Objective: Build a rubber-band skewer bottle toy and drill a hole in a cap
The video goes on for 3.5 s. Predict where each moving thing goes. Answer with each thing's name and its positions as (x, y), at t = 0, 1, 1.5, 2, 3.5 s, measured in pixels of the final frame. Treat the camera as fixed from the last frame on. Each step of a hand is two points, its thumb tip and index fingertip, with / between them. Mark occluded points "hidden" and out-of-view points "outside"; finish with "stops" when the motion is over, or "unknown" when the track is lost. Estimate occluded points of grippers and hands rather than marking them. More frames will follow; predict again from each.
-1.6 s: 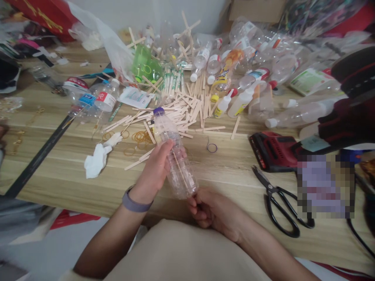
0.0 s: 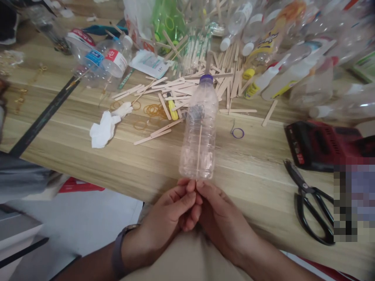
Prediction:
clear plastic bottle with purple cap and skewer: (200, 131) (208, 137) (209, 138) (207, 138) (204, 137)
left hand: (202, 191)/(196, 207) (204, 192)/(192, 213) (207, 194)/(199, 205) (204, 192)/(193, 213) (205, 200)/(202, 209)
right hand: (195, 179)/(185, 190) (200, 185)/(185, 191) (200, 180)/(187, 189) (196, 185)/(182, 188) (198, 181)/(182, 184)

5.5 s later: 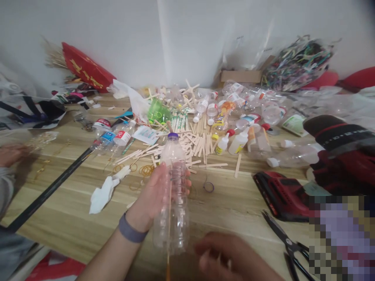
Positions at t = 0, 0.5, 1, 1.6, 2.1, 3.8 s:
clear plastic bottle with purple cap and skewer: (172, 194) (161, 197) (165, 188) (168, 184) (171, 181) (145, 184)
purple plastic pull ring on string: (209, 187) (215, 193) (221, 201) (237, 193) (242, 200) hidden
left hand: (169, 162)/(185, 167) (159, 155)/(191, 165) (162, 152)/(191, 158) (163, 150)/(186, 154) (162, 152)/(179, 153) (137, 161)/(154, 158)
right hand: (197, 257)/(195, 255) (201, 187)/(195, 194) (229, 197)/(220, 196) (239, 194)/(236, 202) (244, 195)/(238, 196) (237, 193)/(240, 174)

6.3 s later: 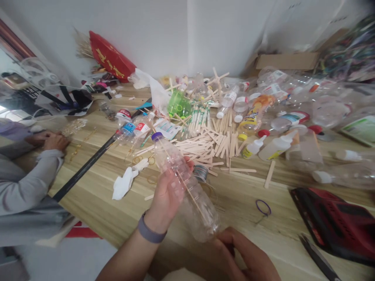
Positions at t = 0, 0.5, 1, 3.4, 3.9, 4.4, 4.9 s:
clear plastic bottle with purple cap and skewer: (185, 186) (186, 186) (185, 188) (183, 187) (183, 186) (186, 186) (195, 190)
purple plastic pull ring on string: (263, 207) (263, 207) (263, 207) hidden hidden hidden (218, 177)
left hand: (172, 165)/(181, 158) (173, 167)/(182, 159) (174, 166)/(183, 159) (168, 163)/(177, 158) (167, 160)/(176, 156) (176, 159)/(187, 157) (198, 163)/(216, 168)

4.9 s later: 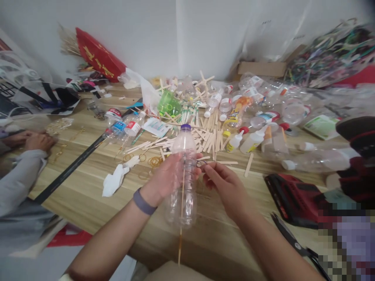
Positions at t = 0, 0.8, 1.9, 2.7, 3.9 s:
clear plastic bottle with purple cap and skewer: (182, 178) (164, 180) (165, 185) (164, 191) (170, 195)
purple plastic pull ring on string: (201, 164) (255, 190) (208, 188) (220, 195) (207, 203)
left hand: (184, 153)/(201, 158) (166, 160)/(185, 160) (166, 163)/(187, 164) (166, 169)/(190, 165) (170, 172)/(196, 170)
right hand: (203, 165)/(204, 175) (261, 189)/(256, 196) (212, 185)/(214, 202) (223, 192)/(222, 208) (214, 202)/(214, 222)

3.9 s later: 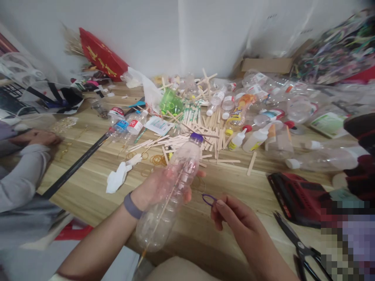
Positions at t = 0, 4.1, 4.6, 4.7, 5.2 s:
clear plastic bottle with purple cap and skewer: (172, 191) (190, 175) (229, 177) (233, 179) (223, 178)
purple plastic pull ring on string: (209, 200) hidden hidden hidden (238, 191)
left hand: (172, 169)/(198, 167) (195, 154)/(205, 158) (231, 153)/(237, 159) (232, 155)/(239, 162) (193, 189)/(194, 193)

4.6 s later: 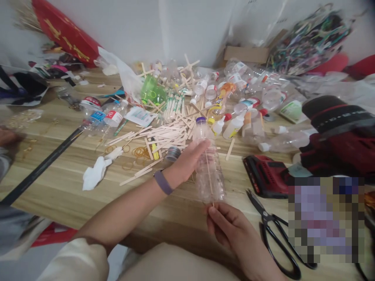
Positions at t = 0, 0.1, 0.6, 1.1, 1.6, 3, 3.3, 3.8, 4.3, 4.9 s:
clear plastic bottle with purple cap and skewer: (207, 162) (211, 164) (202, 164) (202, 162) (201, 160) (199, 163) (199, 163) (197, 165) stops
yellow rubber band: hidden hidden hidden (176, 170) hidden (192, 231) (203, 206) (202, 212) (200, 213) (200, 215)
left hand: (209, 139)/(215, 145) (210, 141)/(217, 148) (175, 177)/(177, 181) (173, 172)/(173, 178) (160, 190)/(161, 195) (195, 196)/(199, 208) (206, 200)/(201, 215) (206, 203)/(203, 217) (203, 201)/(195, 221) (201, 200)/(198, 221)
right hand: (206, 203)/(204, 217) (208, 203)/(206, 218) (203, 198)/(203, 214) (201, 197)/(200, 211) (203, 196)/(200, 211) (202, 206)/(203, 199) (200, 210)/(202, 201) (200, 211)/(201, 200) (199, 215)/(202, 202) (198, 217)/(200, 202)

